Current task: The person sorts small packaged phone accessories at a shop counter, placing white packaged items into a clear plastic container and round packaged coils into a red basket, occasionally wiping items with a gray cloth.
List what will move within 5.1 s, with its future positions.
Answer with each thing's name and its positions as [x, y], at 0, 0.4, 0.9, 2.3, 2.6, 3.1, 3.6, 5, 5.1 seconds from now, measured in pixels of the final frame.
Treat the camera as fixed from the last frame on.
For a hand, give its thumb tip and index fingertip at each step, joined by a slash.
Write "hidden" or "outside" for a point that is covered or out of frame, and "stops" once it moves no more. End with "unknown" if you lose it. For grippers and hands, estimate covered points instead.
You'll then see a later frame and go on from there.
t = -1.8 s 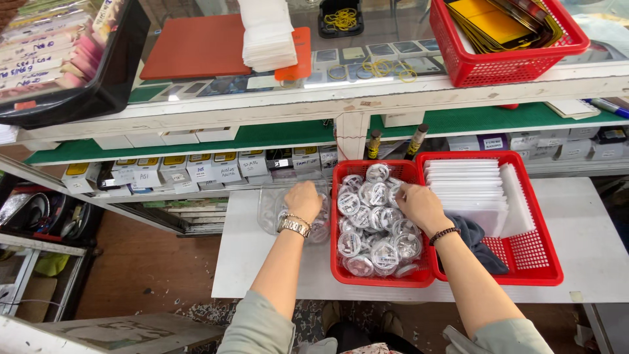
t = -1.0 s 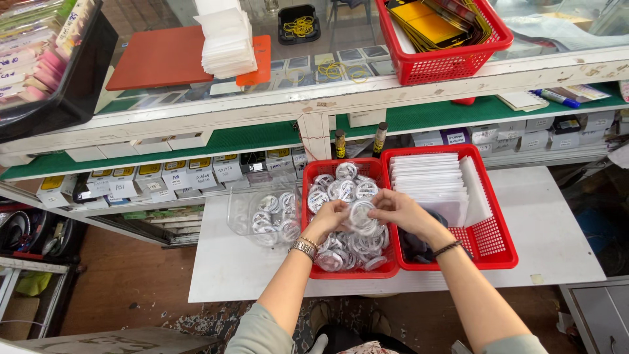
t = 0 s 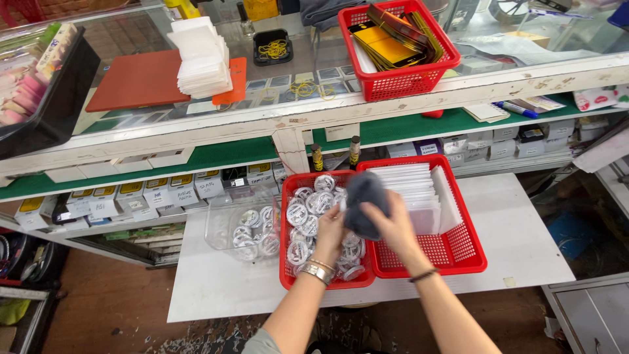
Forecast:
dark gray cloth: [364, 204] [389, 180] [356, 178] [414, 236] [414, 236] [414, 236] [414, 236] [377, 197] [376, 201]
bunch of packaged white cable coils: [340, 204] [352, 198] [337, 196] [251, 214] [242, 215] hidden hidden hidden hidden
bunch of packaged white cable coils: hidden hidden hidden hidden hidden [319, 205] [323, 211] [359, 212] [340, 209]
left hand: [350, 210]/[351, 201] [356, 209]/[355, 195] [349, 199]/[351, 191] [245, 223]/[248, 220] [251, 238]/[255, 237] [323, 200]/[322, 210] [323, 213]/[322, 212] [359, 216]/[359, 206] [349, 212]/[348, 201]
right hand: [367, 210]/[375, 194] [396, 174]/[391, 171] [365, 187]/[358, 183] [250, 214]/[244, 209] [245, 216]/[243, 202] [339, 211]/[349, 207] [348, 236]/[355, 227] [380, 181]/[383, 177] [375, 186]/[373, 180]

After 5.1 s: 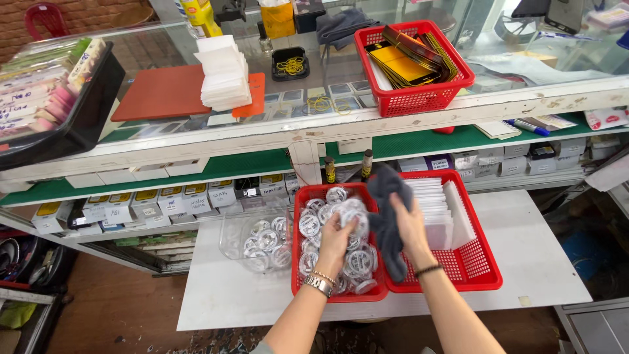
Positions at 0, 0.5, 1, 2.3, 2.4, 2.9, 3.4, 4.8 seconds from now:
dark gray cloth: [387, 211] [381, 216] [377, 216] [406, 233] [406, 233] [406, 233] [406, 233] [403, 251]
bunch of packaged white cable coils: [352, 217] [357, 215] [357, 201] [332, 202] [332, 202] [275, 198] [250, 219] hidden
left hand: [361, 221]/[359, 210] [359, 213]/[360, 201] [356, 201]/[360, 194] [321, 213]/[322, 208] [320, 209]/[319, 206] [267, 199]/[259, 190] [234, 210]/[238, 206] [357, 211]/[357, 205]
right hand: [387, 196]/[384, 190] [388, 182]/[385, 177] [387, 178]/[370, 182] [343, 202]/[335, 192] [344, 201]/[337, 193] [274, 197]/[278, 183] [237, 214]/[245, 205] [411, 256]/[421, 233]

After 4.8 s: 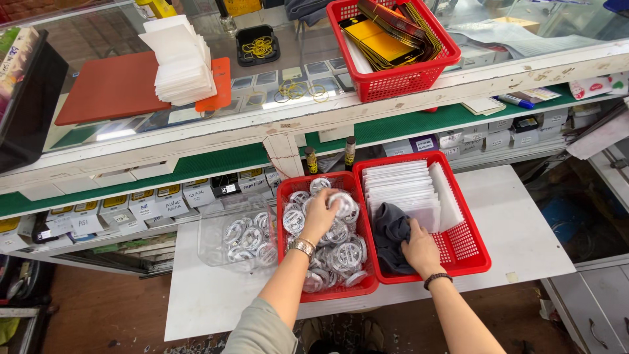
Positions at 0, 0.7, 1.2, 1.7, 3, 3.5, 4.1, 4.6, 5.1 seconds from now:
dark gray cloth: [391, 234] [351, 205] [355, 205] [361, 200] [378, 221] [378, 221] [378, 221] [378, 221] [365, 203]
bunch of packaged white cable coils: [341, 206] [339, 207] [337, 209] [350, 207] [241, 210] [257, 214] hidden hidden hidden
bunch of packaged white cable coils: hidden hidden hidden hidden hidden hidden hidden [317, 209] [339, 216]
left hand: [342, 198]/[341, 191] [346, 198]/[346, 189] [345, 211]/[345, 203] [348, 215]/[353, 200] [244, 208]/[238, 197] [262, 208]/[250, 205] [263, 194]/[259, 202] [309, 198]/[321, 211] [343, 219]/[338, 206]
right hand: [400, 239]/[409, 215] [358, 218]/[372, 191] [353, 201]/[365, 180] [367, 181]/[373, 173] [243, 200]/[240, 181] [258, 205]/[258, 198] [320, 201]/[316, 187] [322, 218]/[323, 204] [359, 219]/[366, 212]

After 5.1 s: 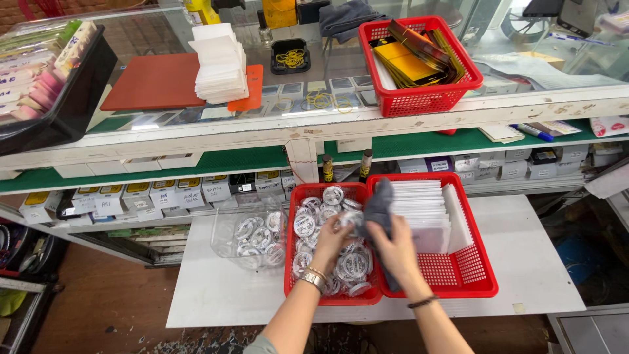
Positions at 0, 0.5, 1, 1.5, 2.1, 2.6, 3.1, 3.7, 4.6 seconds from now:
dark gray cloth: [378, 211] [422, 244] [422, 244] [422, 244] [422, 244] [391, 221] [372, 213] [421, 257] [421, 257]
bunch of packaged white cable coils: [351, 223] [349, 210] [352, 207] [356, 212] [348, 206] [362, 216] [336, 208] [303, 197] [272, 224]
left hand: [354, 226]/[350, 213] [351, 223]/[345, 200] [336, 201]/[344, 199] [357, 215]/[356, 204] [348, 199]/[332, 193] [362, 222]/[356, 210] [382, 233]/[380, 218] [299, 200]/[298, 189] [284, 222]/[268, 217]
right hand: [370, 227]/[378, 222] [367, 213]/[369, 206] [371, 219]/[372, 201] [363, 218]/[363, 194] [361, 214]/[363, 196] [391, 227]/[399, 216] [367, 205]/[374, 190] [319, 208]/[316, 188] [324, 227]/[324, 217]

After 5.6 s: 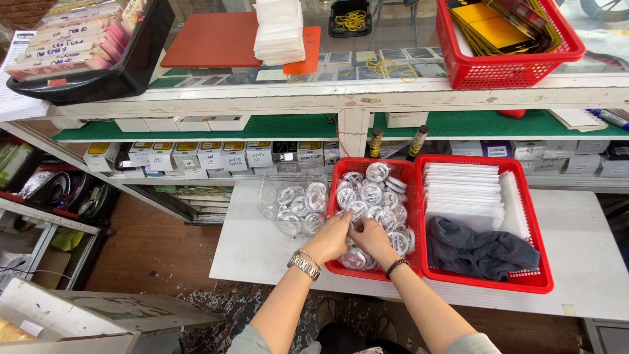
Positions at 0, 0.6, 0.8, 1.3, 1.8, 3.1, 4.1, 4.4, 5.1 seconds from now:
dark gray cloth: [479, 251] [470, 245] [420, 202] [412, 192] [412, 192] [450, 237] [450, 237] [450, 237] [425, 210]
bunch of packaged white cable coils: [354, 222] [392, 216] hidden hidden hidden [345, 183] [283, 195] hidden hidden
left hand: [346, 245]/[352, 210] [392, 217]/[392, 206] [403, 224]/[407, 213] [409, 211]/[409, 200] [408, 206]/[411, 196] [345, 181]/[336, 170] [266, 171]/[272, 171] [316, 165]/[322, 165] [397, 207]/[393, 195]
right hand: [342, 227]/[353, 226] [435, 242]/[454, 219] [419, 214]/[431, 198] [420, 190]/[427, 174] [424, 182]/[422, 171] [398, 192]/[403, 173] [284, 213]/[271, 210] [348, 167]/[344, 164] [420, 216]/[433, 199]

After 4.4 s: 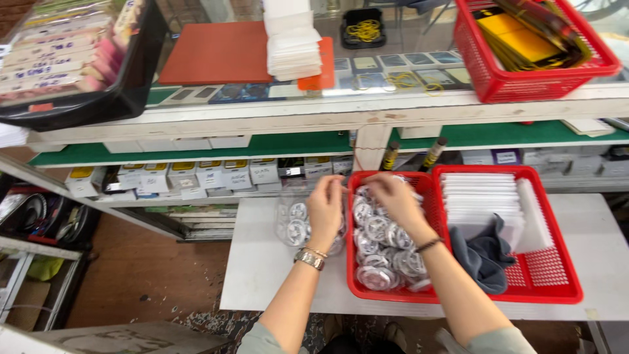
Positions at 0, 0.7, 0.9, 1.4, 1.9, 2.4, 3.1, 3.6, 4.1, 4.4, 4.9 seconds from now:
dark gray cloth: [482, 254] [456, 225] [440, 199] [435, 195] [450, 196] [433, 204] [473, 239] [478, 242] stops
bunch of packaged white cable coils: hidden [411, 217] [417, 215] [403, 195] [408, 196] [391, 212] [406, 209] [340, 182] [311, 198] hidden hidden
left hand: [335, 182]/[340, 181] [419, 220]/[413, 207] [424, 221]/[427, 199] [396, 188]/[407, 187] [412, 209]/[399, 172] [405, 206]/[410, 203] [403, 211]/[404, 195] [339, 189]/[330, 179] [306, 195]/[307, 191] [311, 191]/[308, 195] [383, 217]/[383, 216]
right hand: [370, 183]/[364, 180] [447, 230]/[458, 212] [437, 193]/[448, 184] [438, 186]/[441, 186] [460, 173]/[445, 168] [426, 206]/[438, 184] [482, 222]/[497, 219] [349, 186]/[349, 165] [333, 198]/[331, 191] [361, 183]/[358, 178] [395, 213]/[400, 204]

